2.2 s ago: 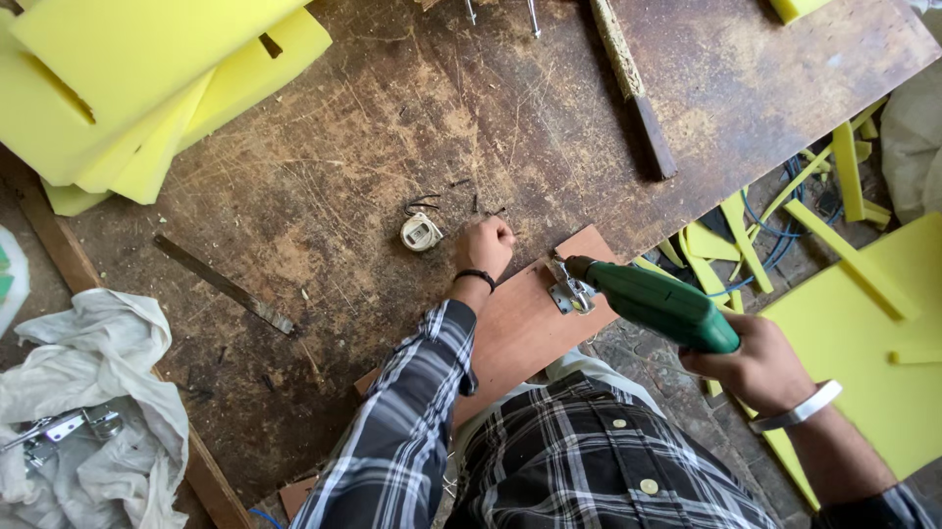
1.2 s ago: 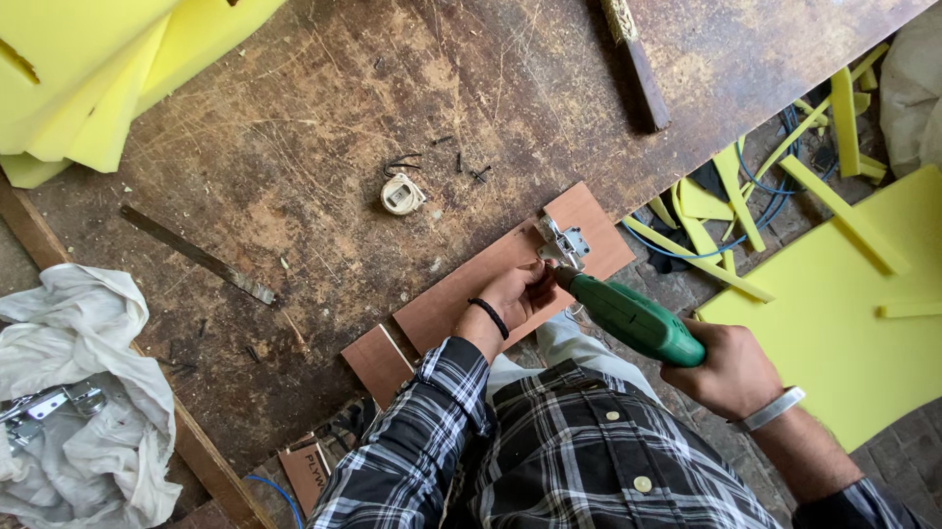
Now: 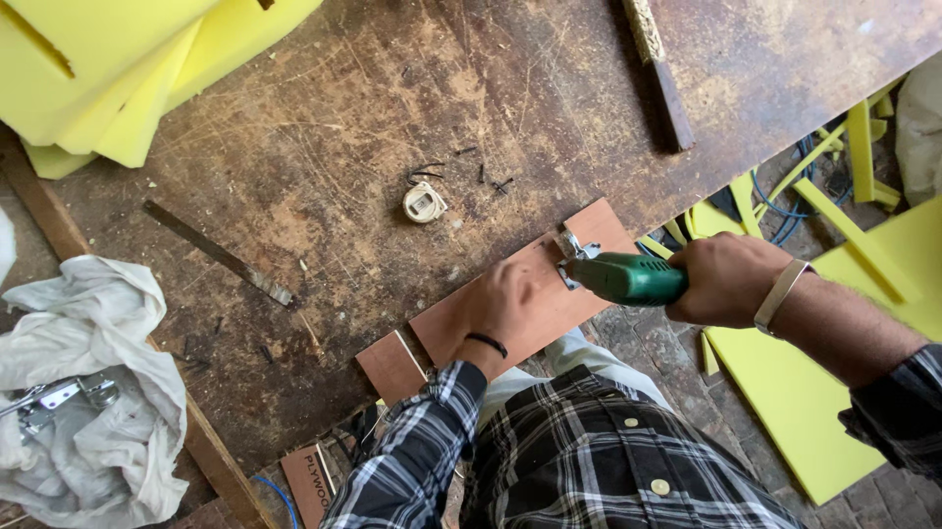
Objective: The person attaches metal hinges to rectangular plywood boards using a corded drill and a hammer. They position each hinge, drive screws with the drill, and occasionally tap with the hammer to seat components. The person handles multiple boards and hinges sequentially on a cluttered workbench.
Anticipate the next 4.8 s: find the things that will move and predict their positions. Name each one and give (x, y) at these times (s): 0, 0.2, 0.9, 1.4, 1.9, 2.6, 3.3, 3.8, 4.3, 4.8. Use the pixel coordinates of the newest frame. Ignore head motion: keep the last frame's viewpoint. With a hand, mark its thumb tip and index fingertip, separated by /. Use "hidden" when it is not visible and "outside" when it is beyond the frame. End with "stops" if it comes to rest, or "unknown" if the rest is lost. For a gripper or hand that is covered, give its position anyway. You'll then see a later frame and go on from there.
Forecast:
green corded drill: (626, 279) (631, 270) (637, 335) (627, 328) (699, 300) (690, 297) (675, 289) (666, 291) (634, 173) (593, 176)
slotted plywood board: (493, 301) (493, 301) (498, 339) (494, 349) (506, 346) (505, 347) (502, 343) (503, 347) (450, 359) (381, 315)
wooden-handled hammer: (653, 62) (653, 62) (653, 62) (653, 62) (653, 62) (653, 62) (653, 62) (653, 62) (653, 62) (649, 26)
left hand: (533, 287)/(522, 270) (542, 346)/(539, 289) (548, 360)/(551, 338) (537, 360)/(545, 337) (527, 360)/(543, 336) (528, 360)/(543, 337) (524, 356)/(538, 334) (521, 357)/(540, 332) (464, 354)/(473, 322) (426, 275)/(402, 253)
right hand: (675, 310)/(678, 290) (673, 305)/(685, 291) (681, 379)/(684, 359) (672, 360)/(677, 343) (740, 339)/(754, 327) (735, 333)/(745, 320) (725, 311)/(733, 296) (711, 314)/(720, 294) (642, 216)/(656, 175) (638, 121)/(679, 90)

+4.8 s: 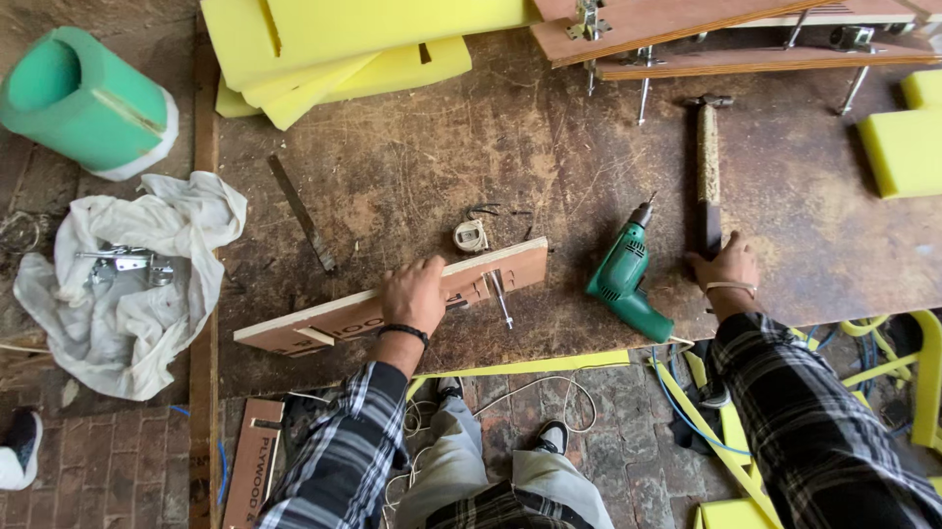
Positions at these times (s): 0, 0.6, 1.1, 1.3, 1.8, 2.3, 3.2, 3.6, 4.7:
wooden-handled hammer: (709, 173) (542, 315) (538, 318) (556, 325) (553, 321) (556, 334) (503, 333) (515, 347) (526, 378)
left hand: (446, 294)/(436, 267) (430, 264)/(430, 242) (436, 259)/(431, 233) (437, 261)/(432, 240) (435, 254)/(431, 237) (439, 264)/(431, 232) (438, 258)/(429, 231) (444, 256)/(437, 242) (444, 254)/(436, 236)
right hand: (680, 248)/(725, 236) (558, 389)/(570, 386) (564, 364)/(572, 404) (559, 365)/(560, 392) (568, 367)/(564, 401) (573, 375)/(574, 412) (536, 404)/(544, 420) (526, 388)/(534, 417) (548, 411)/(552, 448)

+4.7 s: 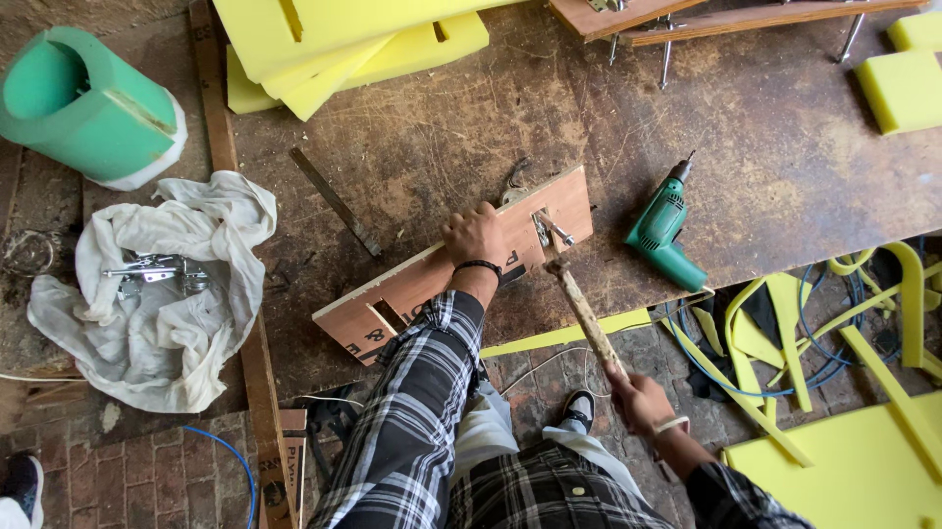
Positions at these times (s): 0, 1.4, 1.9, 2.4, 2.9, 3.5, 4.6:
green corded drill: (659, 228) (659, 228) (659, 228) (664, 225) (714, 194) stops
slotted plywood board: (456, 264) (454, 302) (411, 321) (411, 298) (521, 294) (548, 319) (568, 311)
wooden-handled hammer: (592, 335) (775, 178) stops
left hand: (491, 226)/(479, 210) (479, 281)/(469, 267) (433, 302)/(417, 289) (439, 283)/(431, 273) (561, 302)/(564, 297) (587, 329)/(592, 319) (201, 265)/(180, 279)
right hand: (608, 367)/(615, 401) (679, 225)/(679, 201) (544, 313)/(546, 256) (605, 285)/(607, 242) (656, 236)/(649, 236) (680, 275)/(677, 264) (427, 308)/(426, 296)

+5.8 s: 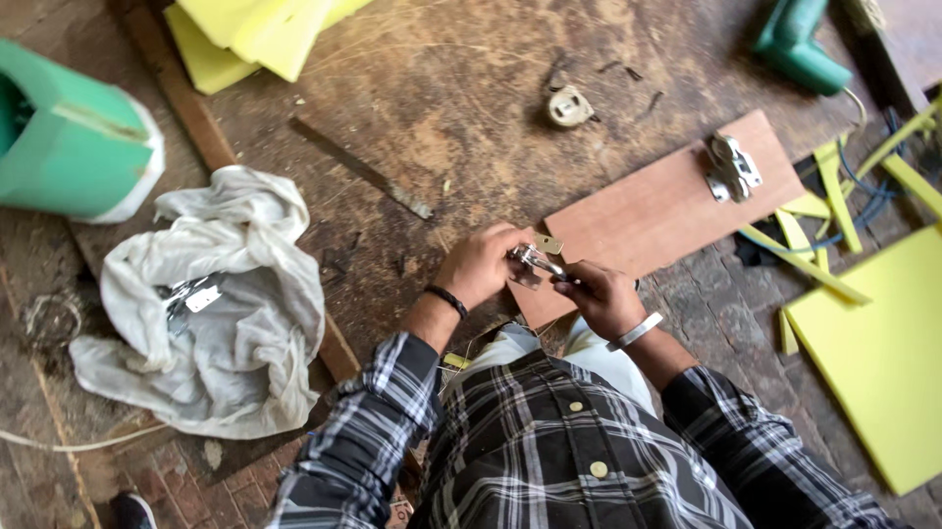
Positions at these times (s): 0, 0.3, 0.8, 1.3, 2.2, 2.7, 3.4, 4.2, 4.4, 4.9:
metal hinge latch: (536, 260) (563, 259) (589, 279) (580, 276) stops
small tape measure: (568, 107) (568, 107) (568, 107) (568, 107) (568, 107) (560, 106) (622, 261) (638, 324) (652, 323) (644, 358)
left hand: (519, 256)/(529, 240) (535, 242)/(554, 242) (559, 264)/(576, 268) (560, 268)/(573, 263) (552, 267)/(577, 240) (513, 256)/(520, 239) (583, 261)/(587, 252) (599, 315)/(597, 307) (600, 306)/(598, 304) (569, 271)/(569, 272)
right hand: (559, 287)/(562, 276) (614, 277)/(648, 271) (629, 288)/(659, 280) (625, 285)/(657, 275) (638, 256)/(665, 238) (546, 138)/(559, 94) (614, 286)/(624, 243) (626, 355)/(619, 306) (637, 352)/(629, 306) (616, 323)/(607, 328)

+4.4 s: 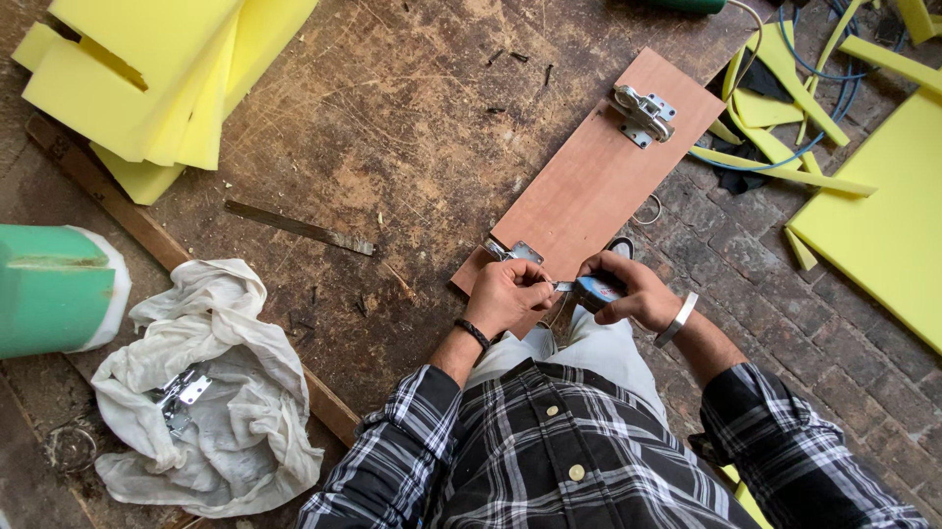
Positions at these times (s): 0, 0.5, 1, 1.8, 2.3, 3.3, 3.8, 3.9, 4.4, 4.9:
small tape measure: (599, 291) (608, 326) (620, 334) (620, 333) (619, 331) (598, 357) (593, 359) (593, 359) (608, 363) (571, 231)
left hand: (553, 288)/(552, 287) (517, 263)/(518, 264) (516, 278)/(487, 229) (515, 281)/(491, 236) (514, 279)/(488, 233) (515, 278)/(489, 232) (514, 278)/(489, 232) (515, 278)/(489, 232) (507, 274)/(476, 225) (559, 204)/(574, 202)
right hand: (600, 323)/(582, 279) (581, 299)/(576, 305) (592, 305)/(587, 320) (593, 304)/(586, 317) (593, 301)/(587, 314) (571, 326)/(567, 341) (567, 328)/(562, 342) (567, 328)/(562, 341) (580, 325)/(566, 331) (574, 189)/(578, 175)

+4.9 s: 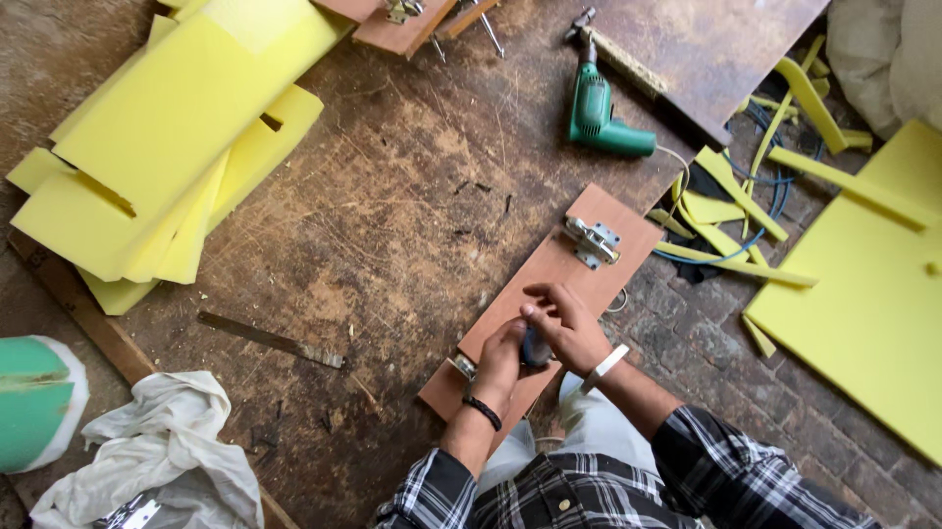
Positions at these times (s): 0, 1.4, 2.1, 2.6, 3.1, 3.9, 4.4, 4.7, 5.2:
green corded drill: (598, 115) (649, 289) (603, 465) (595, 407) (571, 398) (530, 417) (515, 412) (513, 408) (510, 403)
metal hinge latch: (464, 366) (464, 366) (464, 366) (490, 365) stops
small tape measure: (533, 347) (429, 257) stops
small black screw: hidden (508, 298) (491, 401) (516, 377) (509, 381) hidden hidden hidden hidden
left hand: (521, 322)/(536, 318) (500, 297)/(507, 293) (476, 402)/(488, 402) (477, 392)/(464, 413) (486, 389)/(458, 417) stops
right hand: (533, 312)/(537, 295) (689, 334)/(668, 314) (676, 461)/(663, 436) (667, 404)/(678, 391) (643, 390)/(656, 365) (614, 387)/(621, 364) (601, 377)/(600, 352) (598, 372)/(591, 343) (589, 363)/(587, 345)

